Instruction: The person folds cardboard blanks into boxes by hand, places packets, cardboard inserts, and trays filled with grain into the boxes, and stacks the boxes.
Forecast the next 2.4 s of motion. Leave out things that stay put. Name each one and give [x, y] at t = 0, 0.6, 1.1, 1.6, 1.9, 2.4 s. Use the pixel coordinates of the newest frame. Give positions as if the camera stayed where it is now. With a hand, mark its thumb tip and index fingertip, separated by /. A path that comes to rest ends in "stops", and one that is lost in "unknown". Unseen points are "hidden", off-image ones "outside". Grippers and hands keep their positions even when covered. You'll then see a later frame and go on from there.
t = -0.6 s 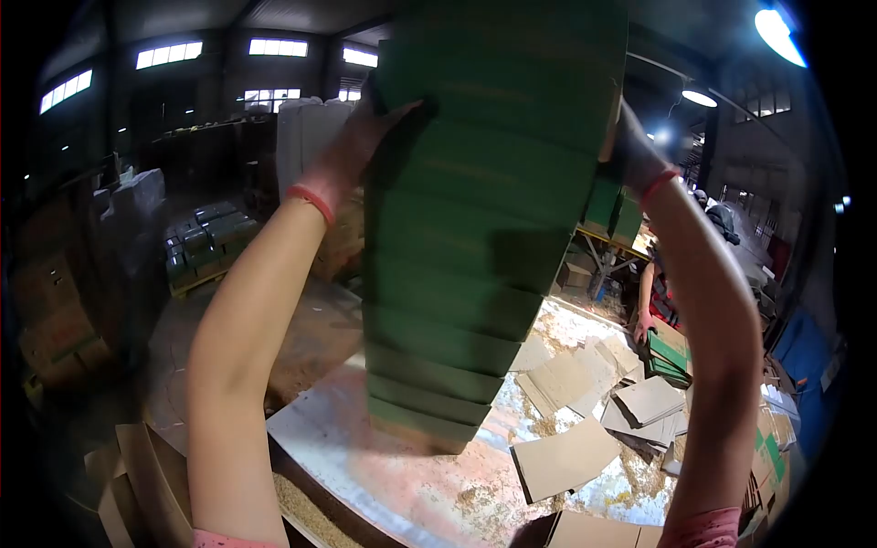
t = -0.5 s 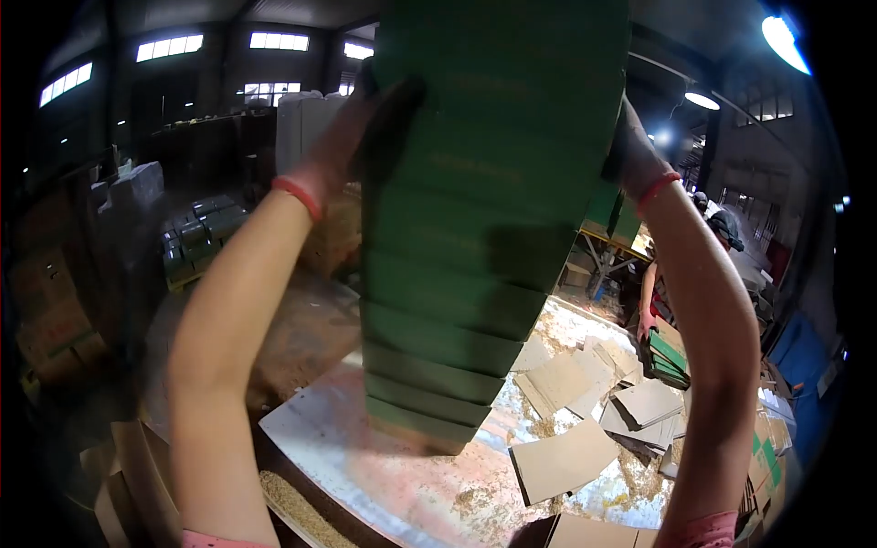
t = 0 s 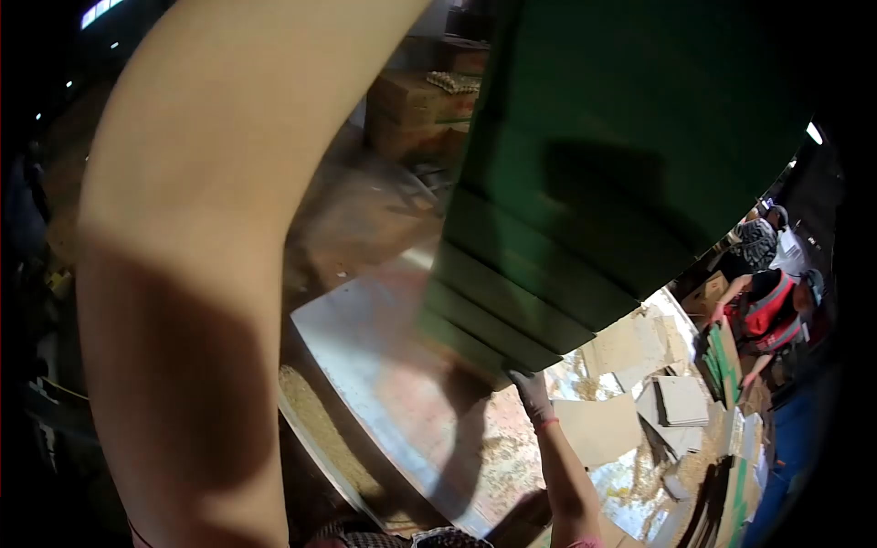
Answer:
tall stack of green boxes: [589, 171] [494, 180] [546, 162] stops
green and brown cardboard box blank: [600, 536] [600, 536] [600, 536] outside outside hidden
left hand: [433, 29]/[428, 9] [439, 63]/[431, 44] [601, 406]/[629, 361] [578, 533]/[561, 508] outside outside/[690, 547]
right hand: [509, 377]/[523, 348] [432, 292]/[484, 291] [616, 481]/[642, 474] outside unknown

